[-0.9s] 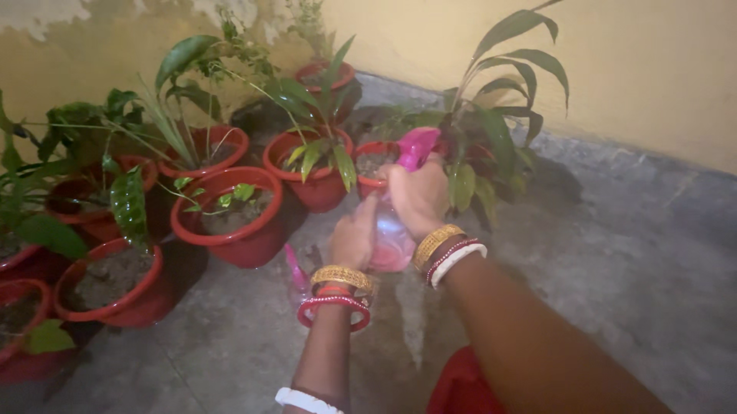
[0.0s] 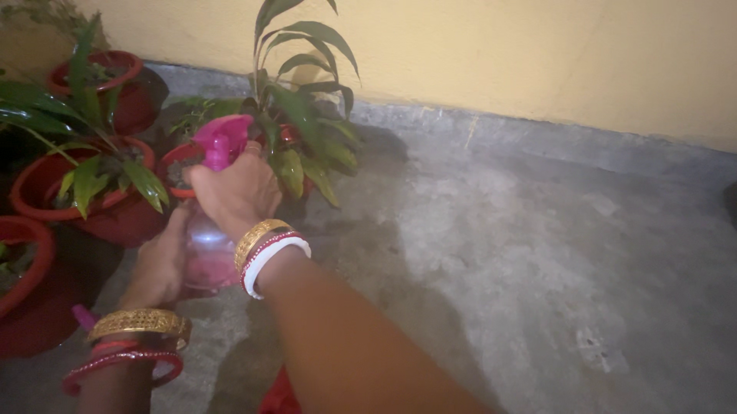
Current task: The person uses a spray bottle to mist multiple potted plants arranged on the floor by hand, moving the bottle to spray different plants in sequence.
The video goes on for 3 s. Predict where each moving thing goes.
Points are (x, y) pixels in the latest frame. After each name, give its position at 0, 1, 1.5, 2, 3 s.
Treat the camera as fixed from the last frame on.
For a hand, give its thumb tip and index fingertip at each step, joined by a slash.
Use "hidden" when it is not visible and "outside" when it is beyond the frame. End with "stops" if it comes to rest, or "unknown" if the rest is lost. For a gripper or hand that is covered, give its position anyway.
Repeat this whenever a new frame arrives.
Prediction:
clear pink spray bottle with magenta trigger head: (214, 222) (189, 240) (138, 270) (122, 280) (72, 317)
left hand: (187, 201)/(199, 232) (154, 230)/(158, 273) (98, 254)/(116, 295) (120, 307)/(97, 276) (11, 324)/(45, 357)
right hand: (191, 172)/(243, 152) (149, 199)/(185, 181) (92, 229)/(126, 203) (68, 241)/(99, 230) outside/(17, 272)

